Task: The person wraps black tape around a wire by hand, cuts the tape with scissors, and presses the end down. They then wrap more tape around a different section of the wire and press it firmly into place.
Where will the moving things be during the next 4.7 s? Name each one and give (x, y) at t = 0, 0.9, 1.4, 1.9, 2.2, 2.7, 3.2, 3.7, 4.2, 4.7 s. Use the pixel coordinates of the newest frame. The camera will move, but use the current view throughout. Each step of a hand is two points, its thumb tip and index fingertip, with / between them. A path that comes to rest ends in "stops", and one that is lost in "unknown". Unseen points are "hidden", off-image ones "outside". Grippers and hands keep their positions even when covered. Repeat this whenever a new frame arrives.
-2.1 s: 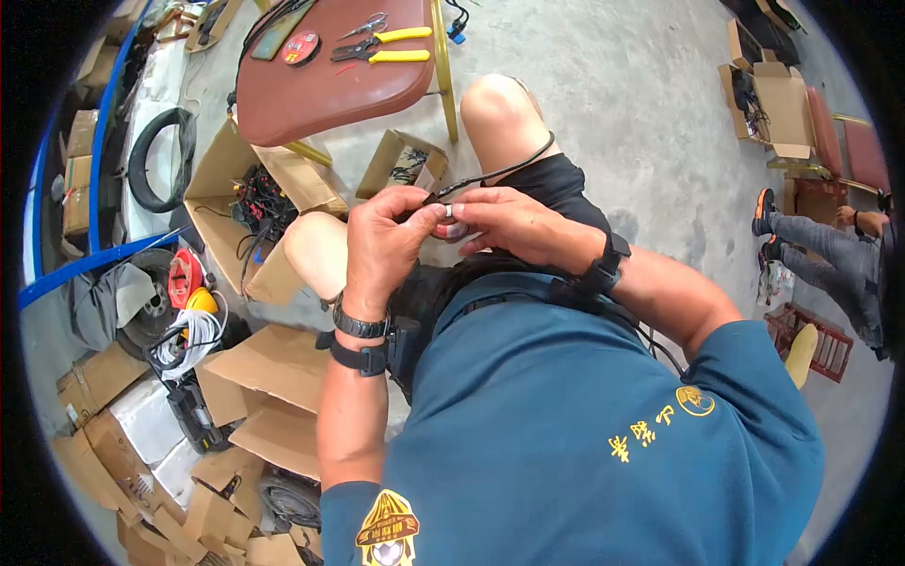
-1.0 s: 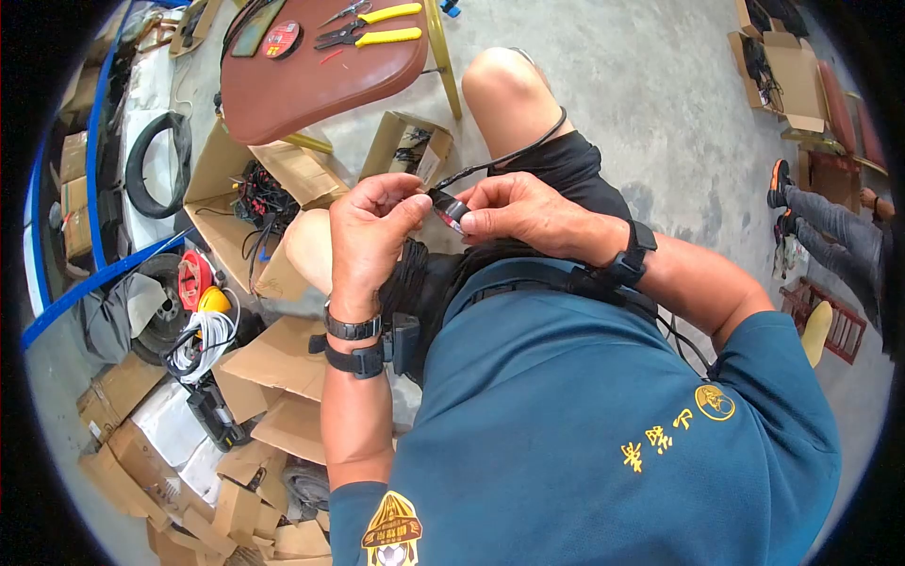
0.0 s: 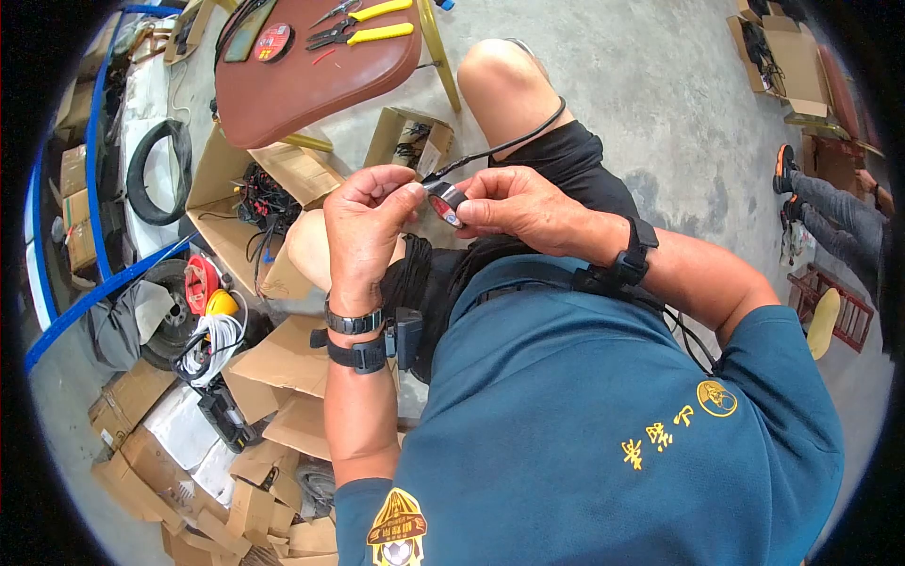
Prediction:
black electrical tape roll: (447, 204) (445, 213) (445, 212) (447, 208) (447, 209) (445, 207) (413, 159) (411, 157) stops
left hand: (418, 184)/(413, 171) (419, 178)/(414, 174) (420, 178)/(412, 168) (419, 180)/(413, 167) (440, 188)/(428, 173) (442, 193)/(434, 190) (433, 201)/(417, 171) (409, 183)/(407, 156) (409, 184)/(406, 154) (418, 191)/(413, 158)
right hand: (462, 208)/(459, 213) (456, 221)/(449, 221) (456, 218)/(450, 221) (455, 218)/(442, 210) (454, 216)/(443, 212) (450, 213)/(436, 203) (436, 197)/(413, 167) (435, 186)/(419, 165) (480, 183)/(472, 191) (425, 167)/(404, 133)

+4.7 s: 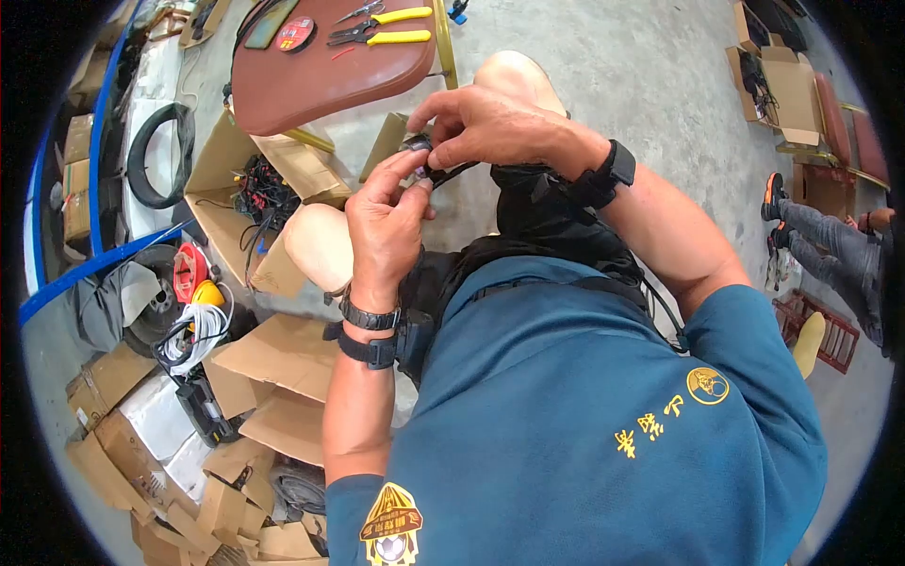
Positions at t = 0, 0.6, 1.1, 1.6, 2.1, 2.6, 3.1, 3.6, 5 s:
black electrical tape roll: (417, 147) (409, 146) (407, 142) (397, 144) (396, 149) (408, 155) (413, 160) (443, 198) (447, 197)
black wire cable: (441, 177) (430, 173) (434, 169) (430, 168) (422, 171) (432, 168) (450, 158) (443, 167) (449, 177)
left hand: (424, 183)/(423, 153) (433, 188)/(415, 175) (431, 182)/(419, 182) (430, 181)/(419, 183) (426, 175)/(416, 180) (428, 176)/(429, 164) (423, 174)/(428, 162) (428, 182)/(431, 166) (445, 190)/(438, 182)
right hand: (435, 161)/(416, 129) (422, 160)/(396, 133) (420, 151)/(394, 124) (417, 150)/(395, 122) (420, 156)/(402, 127) (438, 167)/(413, 141) (427, 184)/(422, 168) (460, 222)/(447, 210) (474, 145)/(471, 137)

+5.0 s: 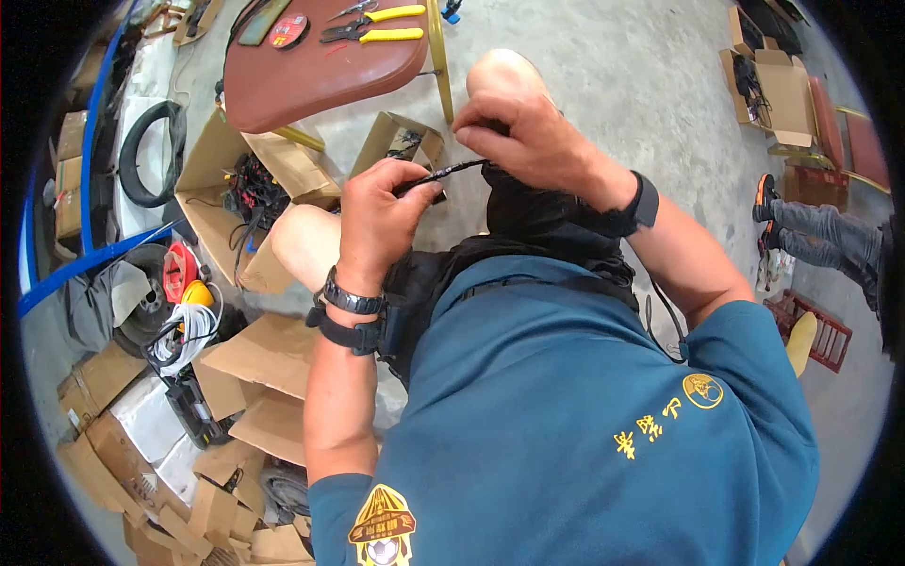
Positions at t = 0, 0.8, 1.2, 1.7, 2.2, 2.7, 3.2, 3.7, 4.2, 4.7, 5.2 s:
black electrical tape roll: (437, 194) (402, 154) (404, 147) (406, 125) (421, 139) (450, 182) (450, 196) (437, 195) (432, 160) (441, 183) (426, 171)
black wire cable: (440, 174) (434, 172) (430, 171) (427, 165) (412, 166) (424, 166) (439, 160) (441, 170) (440, 179) (430, 174) (424, 173)
left hand: (436, 187)/(428, 179) (428, 184)/(415, 177) (422, 187)/(410, 182) (417, 180)/(407, 173) (408, 174)/(414, 158) (412, 176)/(414, 160) (425, 165)/(425, 159) (435, 182)/(432, 179) (434, 182)/(428, 177) (430, 190)/(421, 180) (422, 184)/(415, 172)
right hand: (465, 141)/(462, 133) (414, 163)/(396, 148) (414, 146)/(394, 127) (426, 129)/(399, 99) (446, 155)/(415, 110) (483, 208)/(455, 155) (486, 228)/(454, 184) (459, 172)/(451, 156) (457, 178)/(454, 166) (425, 157)/(451, 166) (416, 162)/(438, 175)

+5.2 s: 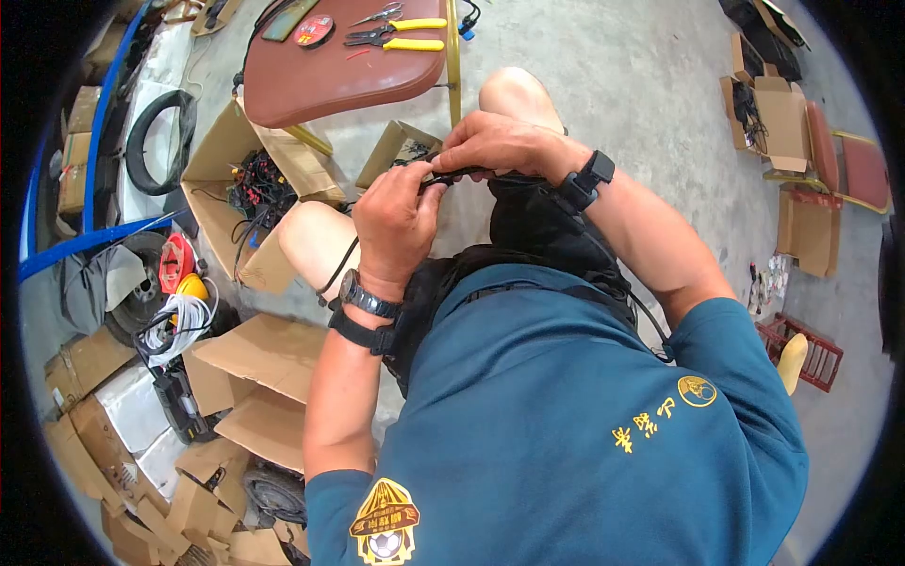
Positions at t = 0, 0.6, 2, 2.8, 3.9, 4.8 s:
black electrical tape roll: (441, 174) (421, 150) (473, 193) (464, 158) hidden (454, 203)
black wire cable: (440, 175) (438, 171) (452, 177) (456, 185) (415, 165) (456, 175)
left hand: (438, 185)/(432, 173) (432, 184)/(426, 176) (445, 192)/(448, 174) (457, 196)/(455, 185) (427, 172)/(428, 163) (444, 182)/(443, 166)
right hand: (433, 165)/(451, 180) (430, 147)/(430, 155) (464, 222)/(431, 130) (463, 190)/(450, 175) (449, 197)/(435, 186) (481, 223)/(472, 214)

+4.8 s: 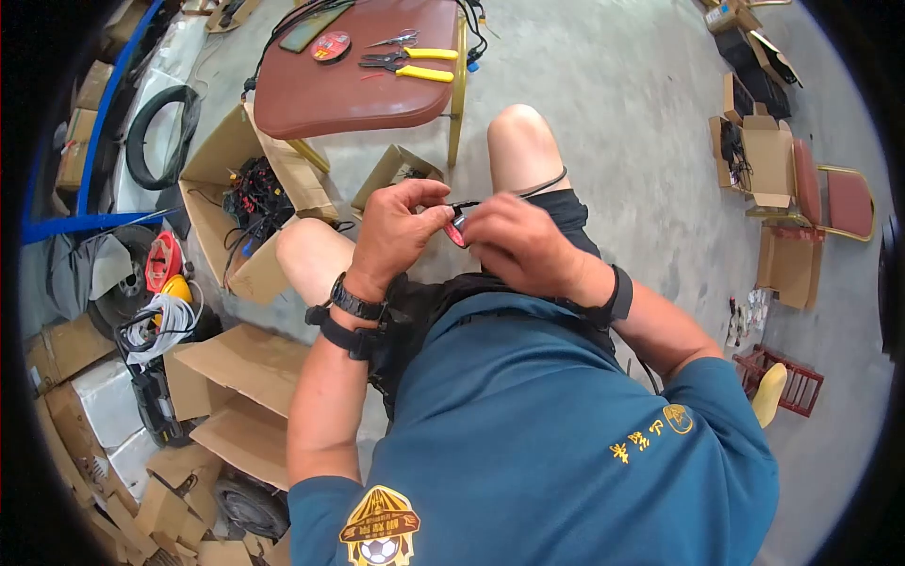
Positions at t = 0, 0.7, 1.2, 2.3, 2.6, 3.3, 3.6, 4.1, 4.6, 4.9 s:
black electrical tape roll: (457, 231) (472, 232) (460, 229) (432, 200) (428, 197) (441, 219) (449, 225) (442, 224) (445, 232) (441, 237)
black wire cable: (458, 205) (463, 211) (462, 207) (432, 185) (425, 192) (439, 210) (446, 217) (439, 215) (439, 223) (435, 227)
small silver scissors: (397, 40) (397, 40) (397, 40) (396, 40) (392, 38) (491, 234) (487, 241) (473, 215) (484, 233) (479, 232)
left hand: (447, 211)/(446, 195) (462, 221)/(455, 219) (447, 214)/(448, 210) (430, 203)/(423, 196) (427, 215)/(418, 189) (452, 243)/(444, 228) (455, 239)/(451, 229) (452, 237)/(447, 230) (455, 244)/(448, 241) (452, 246)/(445, 245)
right hand: (480, 251)/(473, 243) (475, 213)/(471, 205) (497, 214)/(488, 196) (407, 40)/(401, 34) (407, 38)/(410, 38) (508, 247)/(488, 229) (510, 250)/(493, 236) (492, 222)/(474, 208) (512, 246)/(498, 231) (510, 242)/(494, 226)

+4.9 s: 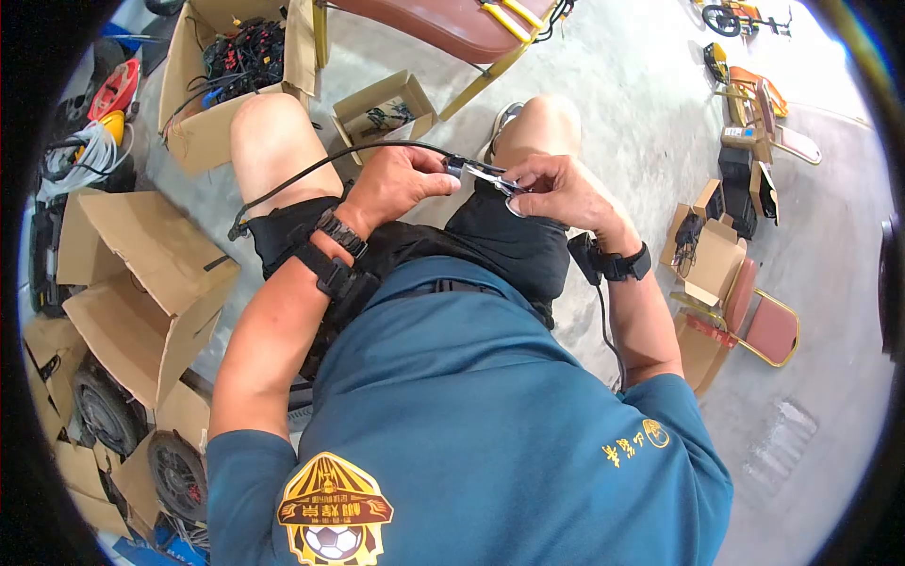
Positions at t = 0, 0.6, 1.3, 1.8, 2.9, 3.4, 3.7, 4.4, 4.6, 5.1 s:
black electrical tape roll: (452, 168) (451, 170) (450, 170) (448, 169) (445, 71) outside stops
black wire cable: (452, 156) (450, 157) (450, 155) (449, 155) (446, 148) (446, 148) (446, 148) (451, 123) (462, 113) (441, 111)
small silver scissors: (496, 183) (493, 183) (484, 177) (486, 179) (535, 24) outside stops
left hand: (456, 184)/(444, 180) (454, 185)/(444, 181) (454, 185)/(444, 179) (453, 185)/(442, 181) (442, 86)/(443, 73) outside (438, 18)/(429, 11) (435, 123)/(428, 123) (442, 109)/(437, 112) (438, 110)/(431, 113)
right hand: (515, 208)/(505, 186) (509, 210)/(502, 188) (496, 198)/(490, 182) (498, 193)/(490, 181) (537, 29)/(530, 25) outside (518, 36)/(515, 30) (484, 148)/(473, 122) (493, 134)/(485, 119) (463, 128)/(473, 119)

